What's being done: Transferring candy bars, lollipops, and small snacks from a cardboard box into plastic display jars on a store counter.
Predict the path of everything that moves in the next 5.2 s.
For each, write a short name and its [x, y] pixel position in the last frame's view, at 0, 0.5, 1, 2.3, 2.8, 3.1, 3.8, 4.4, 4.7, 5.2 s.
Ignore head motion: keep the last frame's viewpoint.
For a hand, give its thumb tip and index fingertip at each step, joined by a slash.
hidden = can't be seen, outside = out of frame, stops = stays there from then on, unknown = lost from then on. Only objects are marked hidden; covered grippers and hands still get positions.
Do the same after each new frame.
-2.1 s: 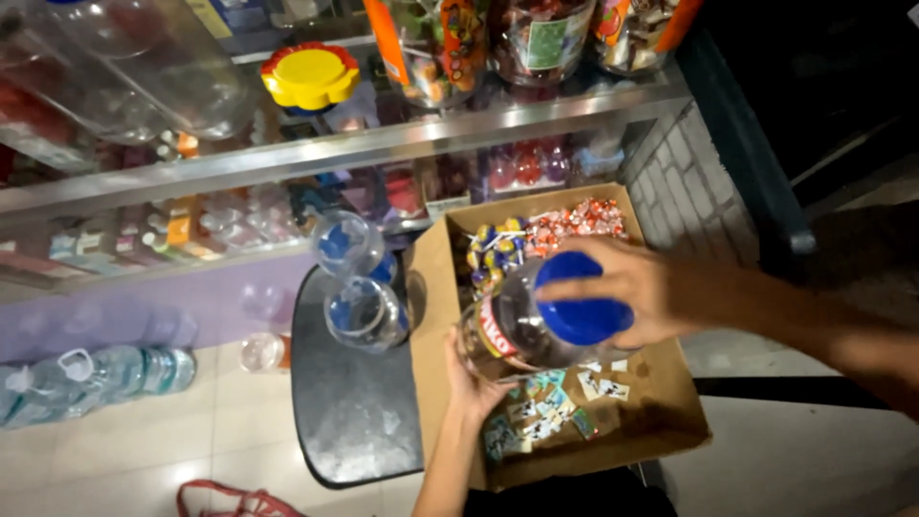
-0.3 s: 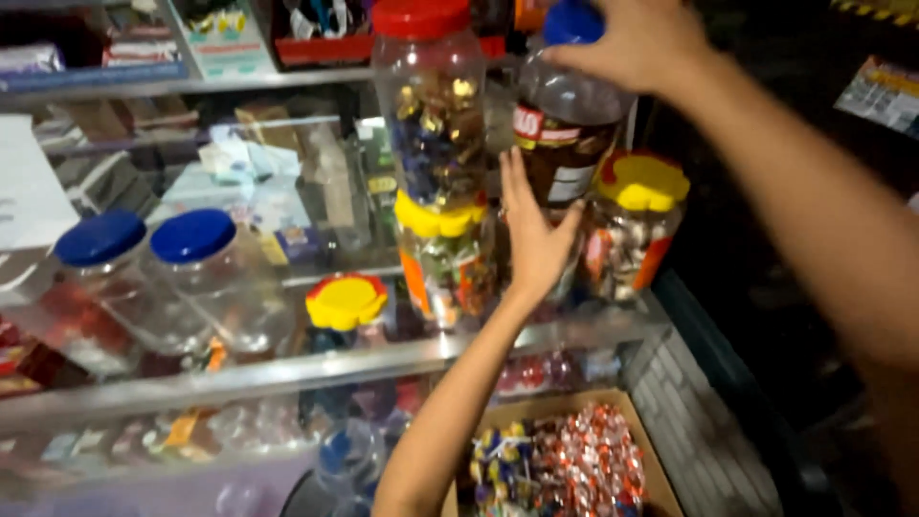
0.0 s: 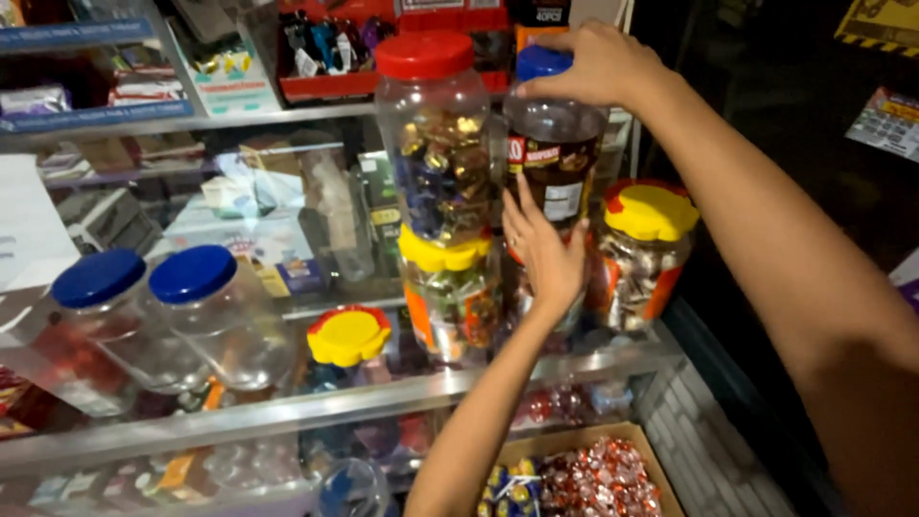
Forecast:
labelled blue-lidded jar of brown candy: [553, 141] [554, 163] stops
clear blue-lidded jar of lollipops: hidden hidden outside outside [692, 509] [809, 271] [722, 137] [705, 131] [659, 156] hidden
blue jar lid: [192, 273] [192, 273] [192, 273] [192, 273] [192, 273] [192, 273] [192, 273] [192, 273] [192, 273] [210, 286]
left hand: [589, 224]/[515, 179] [594, 246]/[527, 199] [469, 448]/[460, 458] outside outside/[604, 468] [799, 375]/[707, 263] [723, 189]/[658, 113] [693, 234]/[634, 179] [552, 291]/[538, 255] [253, 356]/[179, 342]
right hand: [527, 101]/[544, 40] [577, 70]/[602, 38] [535, 367]/[536, 373] outside [698, 493]/[700, 415] [788, 236]/[835, 165] [715, 66]/[754, 27] [685, 140]/[796, 35] [591, 217]/[613, 185] [220, 313]/[219, 266]

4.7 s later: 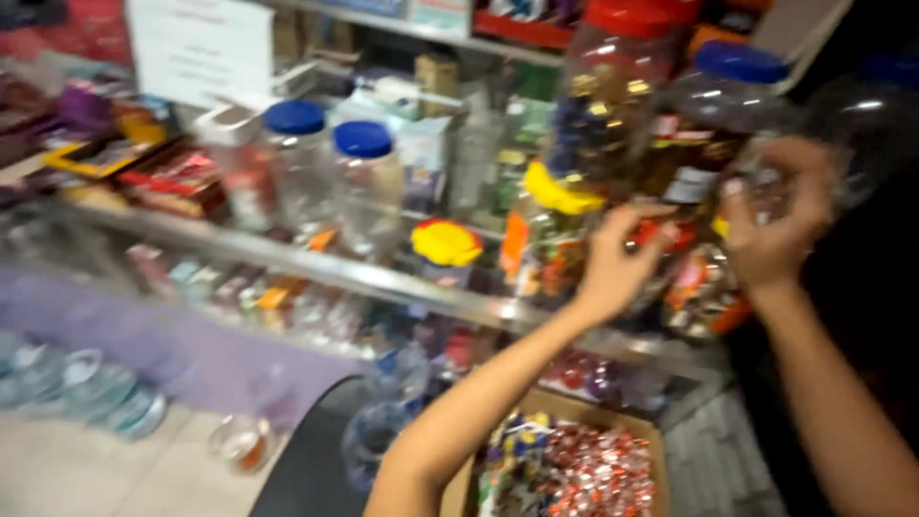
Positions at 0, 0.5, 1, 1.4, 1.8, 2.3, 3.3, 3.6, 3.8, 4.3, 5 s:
plain clear plastic jar: [369, 195] [376, 195] [371, 204] [404, 309] [479, 405] outside outside outside outside outside outside
blue jar lid: [362, 139] [381, 150] [376, 163] [414, 248] [501, 385] outside outside outside outside outside outside
left hand: [666, 240]/[668, 203] [385, 217]/[341, 182] [384, 234]/[328, 177] [393, 327]/[396, 254] [468, 471]/[456, 357] outside/[524, 485] outside outside outside/[271, 507] outside outside
right hand: [734, 188]/[771, 162] [379, 171]/[393, 133] [342, 179]/[388, 135] [395, 279]/[393, 212] [519, 466]/[468, 350] outside/[570, 496] outside outside outside outside/[506, 512] outside

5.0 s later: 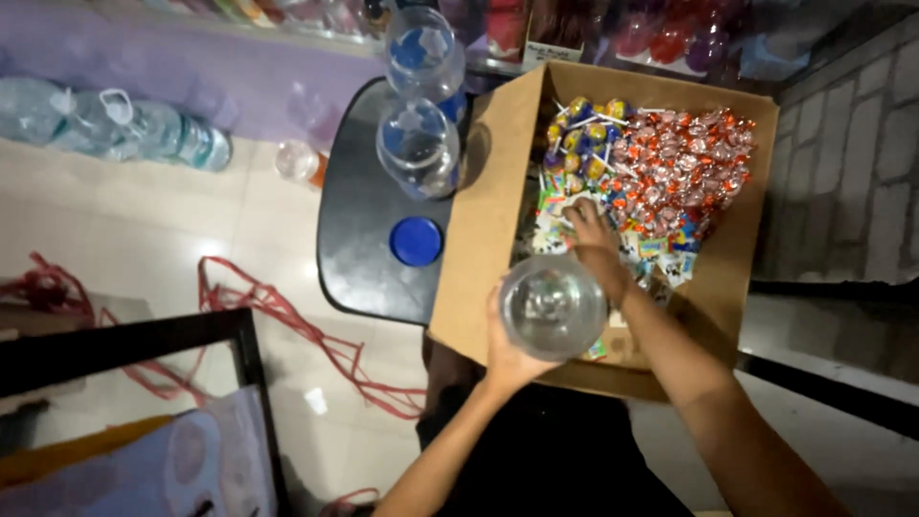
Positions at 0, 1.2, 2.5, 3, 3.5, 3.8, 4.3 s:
plain clear plastic jar: [553, 307] [568, 305] [555, 298] [553, 297] [561, 291] [561, 290] [569, 295]
handful of white wrapped candies: [580, 215] [591, 295] hidden hidden hidden hidden hidden
handful of white wrapped candies: hidden hidden hidden hidden hidden [649, 256] [618, 271]
left hand: [568, 354]/[499, 285] [573, 354]/[531, 273] [570, 348]/[516, 274] [571, 345]/[512, 273] [579, 338]/[520, 270] [580, 337]/[514, 265] [591, 324]/[534, 262]
right hand: [565, 240]/[562, 215] [627, 314]/[607, 300] [616, 261]/[612, 247] [594, 287]/[587, 269] [608, 266]/[628, 241] [633, 261]/[644, 242] [605, 279]/[614, 261]

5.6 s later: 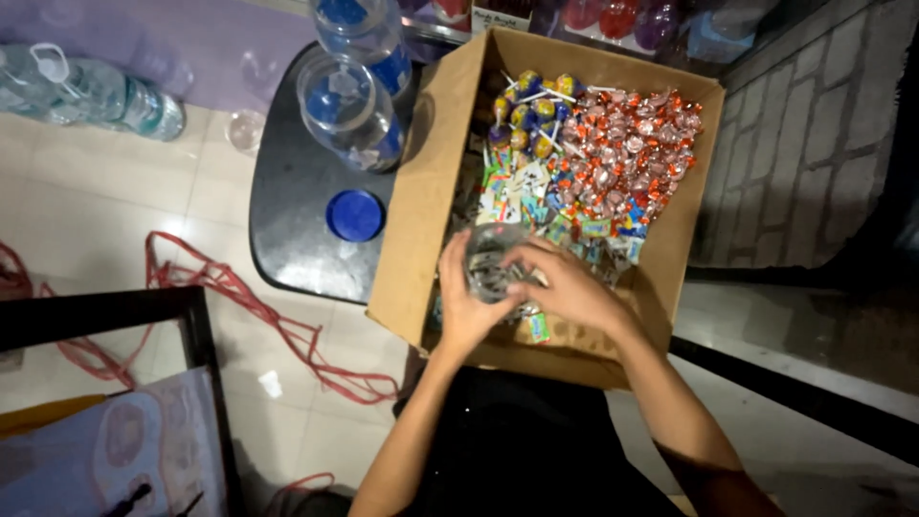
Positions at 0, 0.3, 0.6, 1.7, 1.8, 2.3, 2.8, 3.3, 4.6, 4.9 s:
plain clear plastic jar: [498, 264] [502, 266] [500, 271] [496, 264] [496, 264] [503, 268] [502, 275] [500, 284] stops
handful of white wrapped candies: hidden hidden hidden [556, 192] [557, 192] [582, 201] [545, 254] [514, 275] hidden hidden
left hand: [523, 296]/[468, 235] [523, 300]/[469, 237] [522, 302]/[468, 240] [518, 301]/[463, 237] [517, 301]/[462, 237] [522, 303]/[470, 238] [520, 311]/[474, 242] [517, 319]/[479, 250] stops
right hand: [515, 294]/[509, 258] [550, 230]/[549, 237] [571, 193]/[564, 192] [538, 204]/[546, 190] [542, 209]/[544, 196] [583, 200]/[582, 200] [536, 257]/[535, 253] [514, 282]/[504, 249] [572, 266]/[572, 249] [554, 260]/[554, 237]

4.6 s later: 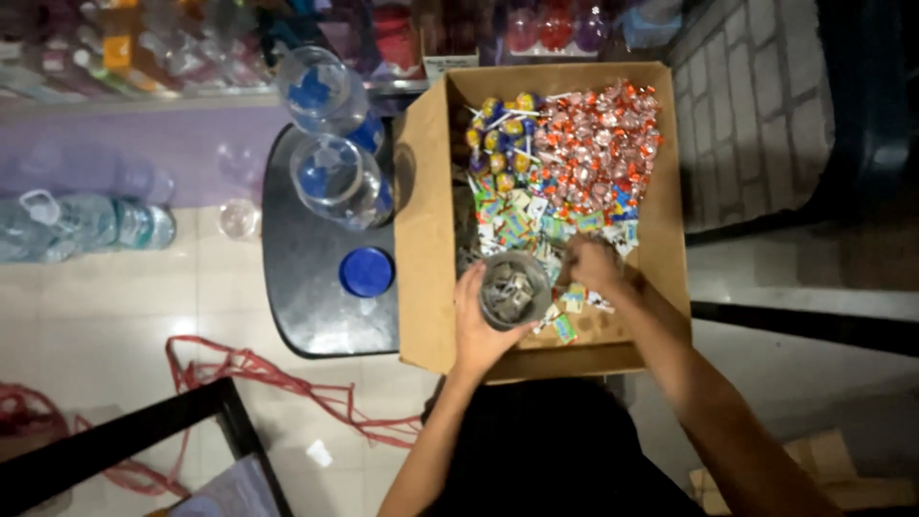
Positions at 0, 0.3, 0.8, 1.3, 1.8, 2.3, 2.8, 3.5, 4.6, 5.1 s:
handful of white wrapped candies: hidden [547, 253] [552, 247] [540, 201] [542, 185] [547, 189] [561, 242] [537, 270] hidden hidden
right hand: [572, 260]/[567, 244] [554, 259]/[548, 238] [560, 254]/[552, 232] [535, 211]/[545, 204] [548, 190]/[542, 175] [539, 186]/[545, 179] [543, 260]/[545, 247] [529, 281]/[514, 250] [532, 198]/[530, 191] [523, 182]/[529, 181]

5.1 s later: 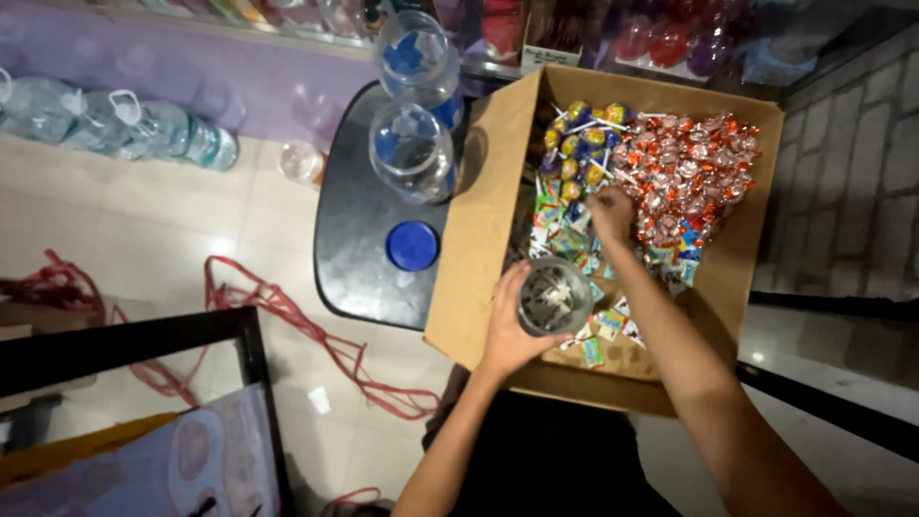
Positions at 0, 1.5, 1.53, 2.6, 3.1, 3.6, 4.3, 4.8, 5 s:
handful of white wrapped candies: [596, 204] [565, 225] [561, 219] hidden hidden [662, 275] [614, 284] [582, 294] [579, 300]
right hand: [586, 198]/[592, 199] [560, 235]/[562, 226] [568, 231]/[568, 220] [625, 304]/[657, 289] [630, 311]/[652, 315] [653, 277]/[662, 271] [589, 285]/[584, 271] [580, 294]/[581, 253] [584, 292]/[579, 270]

